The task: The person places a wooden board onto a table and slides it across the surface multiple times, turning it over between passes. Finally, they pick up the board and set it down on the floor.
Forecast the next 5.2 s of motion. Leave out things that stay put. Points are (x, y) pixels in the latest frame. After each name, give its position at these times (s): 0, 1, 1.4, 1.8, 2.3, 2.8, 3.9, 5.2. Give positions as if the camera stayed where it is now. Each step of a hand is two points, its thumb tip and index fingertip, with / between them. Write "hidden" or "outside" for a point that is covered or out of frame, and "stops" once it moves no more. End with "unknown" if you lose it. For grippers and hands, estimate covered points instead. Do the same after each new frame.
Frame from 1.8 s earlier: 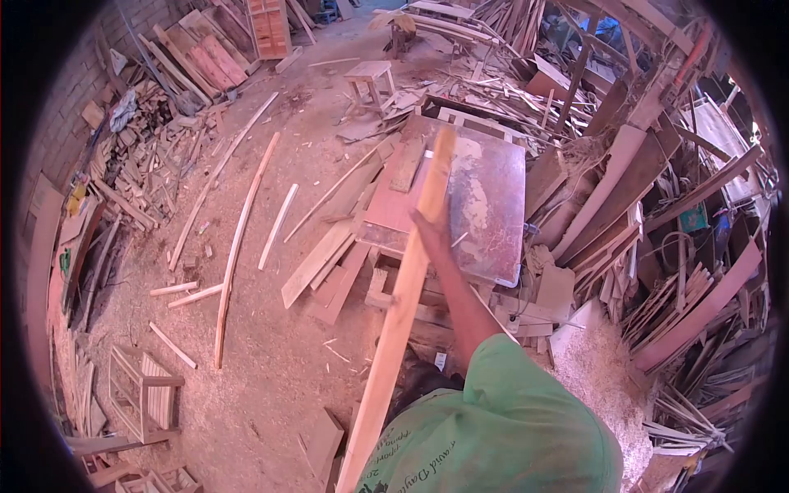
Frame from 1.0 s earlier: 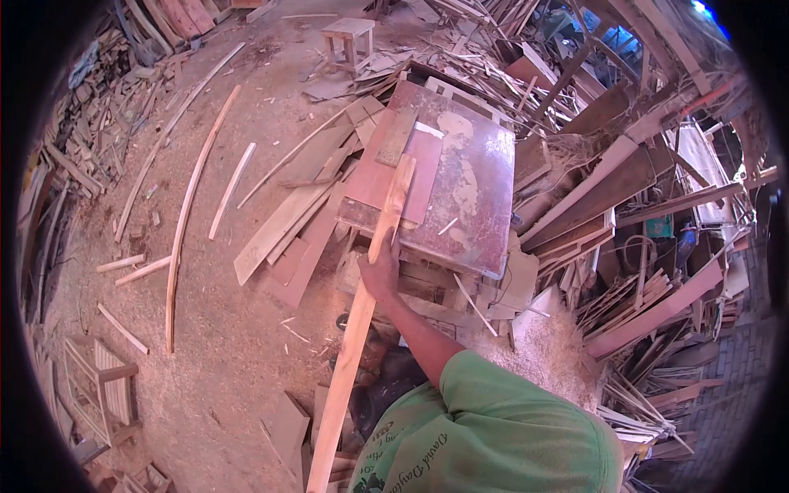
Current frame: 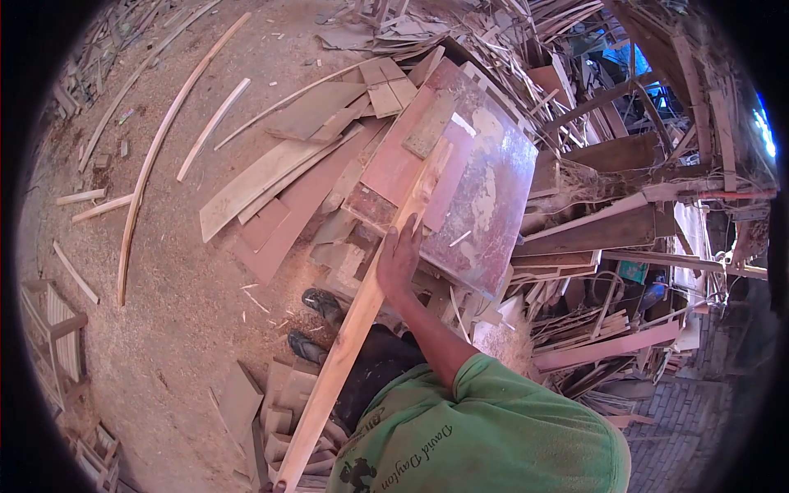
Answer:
long pale wooden board: (366, 306) (386, 254) (397, 232) (404, 214) (413, 194) (421, 188) (418, 189) (431, 180)
left hand: (280, 481)/(279, 490) (291, 438)/(286, 442) (295, 426)/(288, 437) (313, 396)/(299, 421) (337, 352)/(319, 377) (361, 302)/(345, 329) (378, 266)/(362, 297) (430, 183)/(430, 157)
right hand: (393, 232)/(417, 215) (421, 175)/(435, 164) (436, 148)/(445, 145) (449, 127)/(453, 126) (462, 104)/(457, 111) (472, 84)/(469, 90) (454, 118)/(458, 112) (473, 79)/(475, 76)

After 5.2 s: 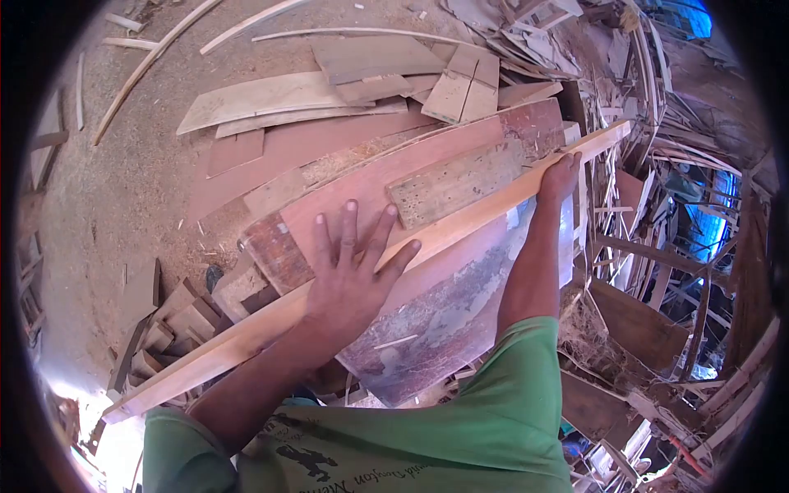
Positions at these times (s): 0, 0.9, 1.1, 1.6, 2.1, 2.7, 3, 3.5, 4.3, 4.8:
long pale wooden board: (407, 253) (340, 287) (351, 280) (382, 264) (411, 251) (432, 244) (398, 259) (367, 274) (435, 235) (478, 219)
left hand: (384, 276)/(413, 240) (168, 394)/(144, 369) (173, 389)/(153, 370) (203, 378)/(177, 360) (238, 347)/(218, 312) (306, 317)/(287, 264) (311, 323)/(288, 265) (188, 387)/(167, 352) (240, 355)/(228, 321) (326, 320)/(319, 271)
right hand: (570, 154)/(575, 151) (470, 215)/(495, 207) (491, 202)/(512, 196) (536, 176)/(546, 172) (569, 157)/(575, 157) (591, 141)/(587, 141) (474, 209)/(505, 197) (446, 224)/(478, 216) (531, 178)/(544, 174) (572, 155)/(575, 150)

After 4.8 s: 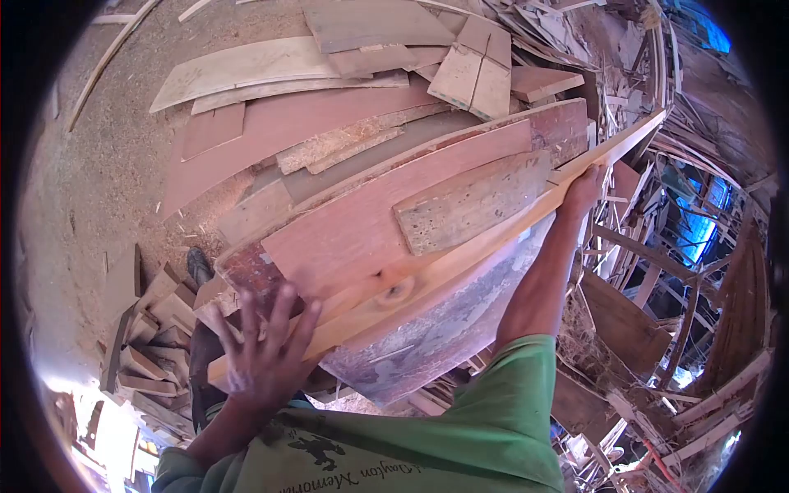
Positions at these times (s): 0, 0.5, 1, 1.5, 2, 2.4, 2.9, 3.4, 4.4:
long pale wooden board: (493, 240) (505, 256) (521, 263) (549, 237) (575, 217) (598, 211) (608, 216) (612, 213) (619, 206)
left hand: (322, 350)/(312, 304) (337, 343)/(331, 293) (312, 374)/(334, 343) (327, 359)/(357, 325) (375, 336)/(391, 287) (428, 312)/(452, 262) (466, 287)/(497, 251) (487, 264)/(511, 233) (528, 255)/(540, 223)
right hand: (595, 167)/(596, 159) (467, 249)/(503, 236) (456, 264)/(494, 250) (478, 249)/(512, 238) (515, 226)/(537, 219) (541, 207)/(562, 208) (565, 193)/(582, 200) (572, 176)/(588, 191) (586, 165)/(601, 180)

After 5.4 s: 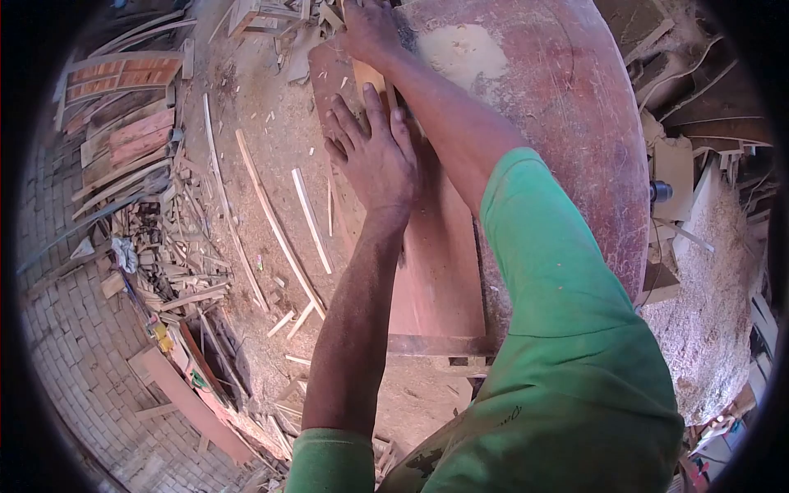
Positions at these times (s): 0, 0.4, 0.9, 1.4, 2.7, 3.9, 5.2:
long pale wooden board: (367, 74) (364, 63) outside outside (515, 408) (464, 462) (463, 411)
left hand: (398, 115)/(366, 88) (399, 97)/(366, 74) (405, 96)/(353, 75) (417, 99)/(366, 63) outside/(510, 468) outside (468, 477)/(461, 469)
right hand: (345, 25)/outside (340, 17)/outside (340, 25)/outside (360, 4)/(375, 1) (509, 395)/(492, 380) (471, 432)/(469, 427) (471, 424)/(467, 418)

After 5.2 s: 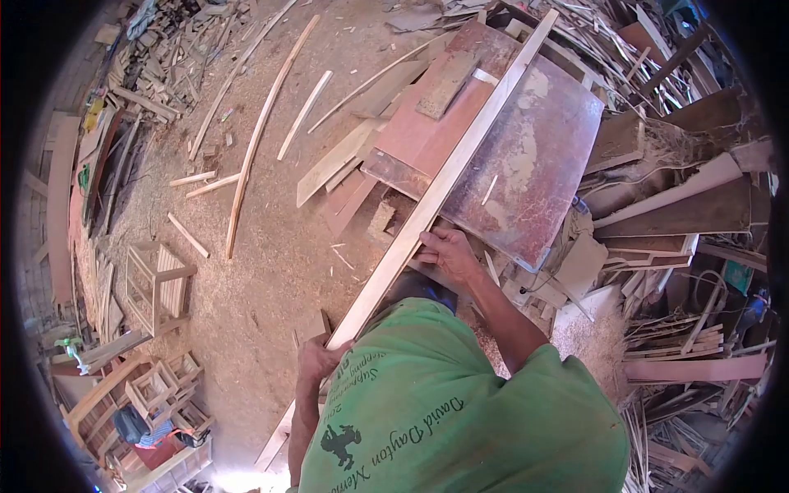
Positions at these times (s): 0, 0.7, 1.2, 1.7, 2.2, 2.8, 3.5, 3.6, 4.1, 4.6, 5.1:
long pale wooden board: (413, 232) (412, 209) (403, 222) (407, 221) (389, 261) (380, 282) (392, 293) (391, 294) (364, 282) (366, 268) (378, 234)
thin wood strip offcut: hidden (406, 254) (450, 219) (542, 217) (470, 303) (473, 273) (473, 273) (473, 273) (473, 273) (473, 273) hidden
left hand: (351, 345)/(337, 344) (333, 339)/(327, 349) (337, 334)/(328, 338) (340, 325)/(330, 328) (336, 347)/(336, 353) (317, 348)/(325, 345) (318, 403)/(315, 404) (314, 409)/(309, 407) (294, 409)/(292, 410) (289, 399)/(291, 401) (299, 366)/(298, 379)
right hand: (424, 235)/(416, 236) (419, 228)/(411, 229) (451, 237)/(443, 234) (537, 243)/(537, 235) (450, 256)/(454, 253) (376, 287)/(376, 287) (430, 220)/(467, 202) (428, 206)/(467, 185) (387, 210)/(419, 186) (386, 198)/(413, 173) (413, 143)/(437, 132)

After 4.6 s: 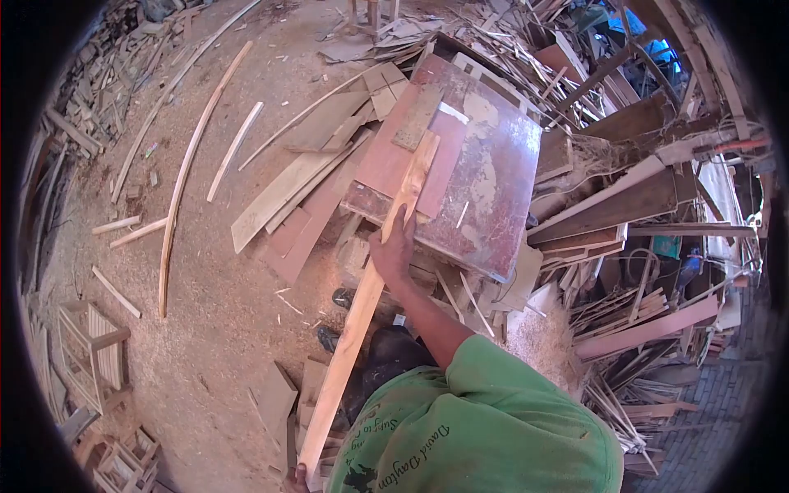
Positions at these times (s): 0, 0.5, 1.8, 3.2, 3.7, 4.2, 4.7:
long pale wooden board: (362, 308) (373, 270) (396, 207) (423, 181) (407, 179) (410, 197) (404, 178)
left hand: (299, 466)/(297, 467) (304, 428)/(302, 443) (346, 310)/(338, 340) (400, 209)/(402, 181) (410, 196)/(406, 167) (379, 301)/(355, 274) (364, 317)/(335, 321)
right hand: (379, 232)/(407, 205) (400, 175)/(419, 164) (447, 87)/(452, 89) (458, 71)/(460, 76) (450, 89)/(463, 89) (425, 121)/(435, 116) (430, 104)/(441, 100)

